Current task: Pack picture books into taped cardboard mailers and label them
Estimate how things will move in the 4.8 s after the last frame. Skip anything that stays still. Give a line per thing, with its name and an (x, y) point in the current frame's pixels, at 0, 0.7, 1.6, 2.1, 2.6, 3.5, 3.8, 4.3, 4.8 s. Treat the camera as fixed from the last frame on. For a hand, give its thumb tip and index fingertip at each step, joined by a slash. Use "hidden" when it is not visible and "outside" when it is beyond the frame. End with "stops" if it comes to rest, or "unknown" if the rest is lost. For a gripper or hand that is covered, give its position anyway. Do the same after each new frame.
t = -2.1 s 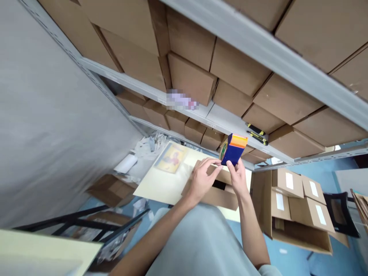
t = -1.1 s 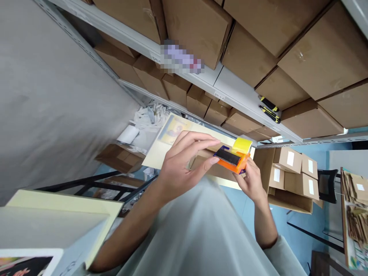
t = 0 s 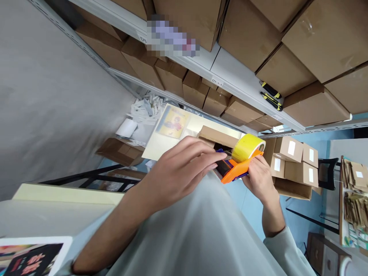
orange and blue tape dispenser: (240, 159) (234, 161) (229, 162) (222, 163) (236, 157) (231, 147) (226, 150) (221, 149) (221, 148)
left hand: (213, 165)/(225, 162) (212, 166)/(216, 165) (200, 162)/(213, 166) (197, 162)/(205, 164) (195, 144)/(193, 148) (196, 138)/(195, 142) (197, 139)/(195, 143) (192, 137)/(190, 140) (192, 138)/(189, 142)
right hand: (242, 166)/(239, 173) (239, 168)/(234, 174) (234, 169)/(229, 173) (226, 174)/(225, 174) (239, 164)/(245, 165) (231, 151)/(237, 155) (227, 153)/(227, 155) (220, 151)/(222, 153) (221, 151)/(223, 154)

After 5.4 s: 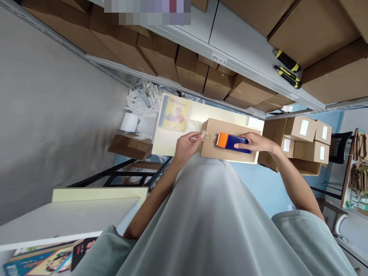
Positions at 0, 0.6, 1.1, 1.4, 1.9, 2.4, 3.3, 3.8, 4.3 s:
orange and blue tape dispenser: (233, 143) (248, 146) (279, 151) (277, 151) (267, 150) (274, 140) (248, 42) (251, 49) (251, 49)
brown cardboard mailer box: (230, 141) (233, 143) (225, 141) (224, 140) (221, 140) (229, 142) (229, 142) (228, 141) (224, 141)
left hand: (204, 135)/(202, 135) (206, 136)/(203, 135) (204, 136)/(199, 133) (207, 136)/(202, 133) (209, 137)/(206, 135) (226, 132)/(225, 122) (251, 95)/(256, 95) (213, 136)/(203, 128) (216, 133)/(209, 135)
right hand: (233, 148)/(239, 149) (248, 153)/(258, 155) (281, 146)/(286, 151) (280, 147)/(286, 154) (267, 153)/(271, 155) (273, 143)/(276, 142) (258, 54)/(257, 42) (264, 143)/(268, 135) (256, 143)/(252, 135)

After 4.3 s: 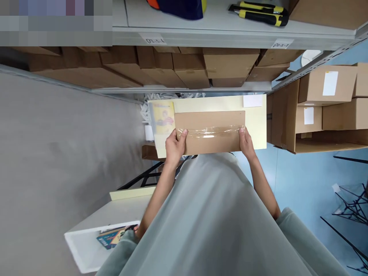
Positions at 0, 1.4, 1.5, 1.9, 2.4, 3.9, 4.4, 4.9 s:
brown cardboard mailer box: (210, 133) (215, 131) (213, 133) (209, 104) (210, 123) (210, 120) (206, 122) (206, 122)
left hand: (187, 129)/(186, 132) (184, 129)/(177, 125) (180, 128)/(179, 127) (168, 136)/(164, 125) (182, 143)/(184, 140) (173, 127)/(176, 125) (161, 132)/(162, 125) (161, 128)/(155, 118)

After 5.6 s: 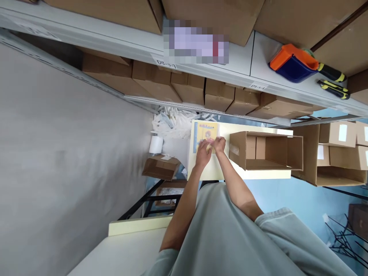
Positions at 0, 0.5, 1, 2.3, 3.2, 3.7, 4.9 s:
brown cardboard mailer box: (265, 151) (265, 151) (265, 151) (265, 151) (282, 155) (277, 154) (277, 150)
yellow picture book in plastic sleeve: (206, 136) (206, 137) (314, 162) (266, 154) (284, 157) (284, 157) hidden
left hand: (209, 148)/(210, 142) (213, 152)/(210, 147) (308, 160)/(312, 152) (255, 152)/(253, 148) (258, 165)/(259, 163) (264, 154)/(252, 151) (244, 147)/(243, 145)
right hand: (217, 137)/(215, 138) (225, 146)/(221, 145) (324, 160)/(310, 156) (270, 145)/(269, 141) (295, 162)/(288, 159) (276, 158)/(275, 153) (281, 148)/(281, 148)

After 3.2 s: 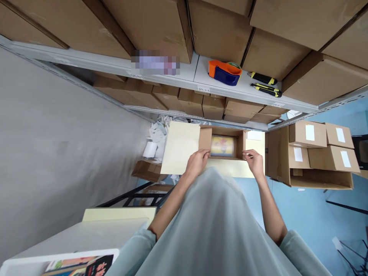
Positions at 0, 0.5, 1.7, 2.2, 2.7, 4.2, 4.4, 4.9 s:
orange and blue tape dispenser: (225, 73) (225, 73) (225, 73) (225, 73) (225, 73) (229, 137) (223, 139) (218, 153)
left hand: (206, 154)/(210, 154) (217, 147)/(210, 146) (203, 142)/(203, 141) (203, 141)/(203, 141) (213, 107)/(216, 106) (210, 153)/(209, 153) (207, 157)/(208, 156) (185, 152)/(185, 140)
right hand: (243, 153)/(240, 152) (231, 152)/(234, 148) (240, 144)/(241, 145) (242, 143)/(240, 145) (236, 98)/(238, 93) (215, 153)/(216, 146) (208, 154)/(210, 146) (212, 168)/(214, 163)

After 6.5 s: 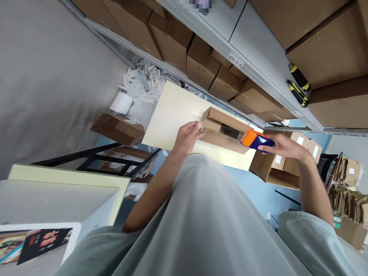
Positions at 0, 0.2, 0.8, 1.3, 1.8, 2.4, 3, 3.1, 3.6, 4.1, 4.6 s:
orange and blue tape dispenser: (256, 141) (251, 134) (247, 129) (239, 134) (237, 134) (239, 138) (272, 148) (278, 150) (259, 146) (259, 146) (280, 121)
brown cardboard mailer box: (226, 131) (226, 131) (226, 131) (226, 131) (226, 131) (225, 133) (221, 131) (220, 131) (216, 131) stops
left hand: (203, 122)/(199, 127) (200, 116)/(197, 122) (199, 117)/(197, 125) (196, 116)/(194, 122) (202, 119)/(199, 122) (209, 123)/(207, 121) (207, 123)/(204, 121) (206, 123)/(203, 120) (205, 121)/(201, 120) (209, 123)/(207, 116) (281, 134)/(289, 133)
right hand: (257, 149)/(261, 149) (250, 140)/(255, 143) (248, 133)/(253, 139) (239, 139)/(244, 143) (237, 140)/(242, 142) (239, 143)/(243, 147) unknown

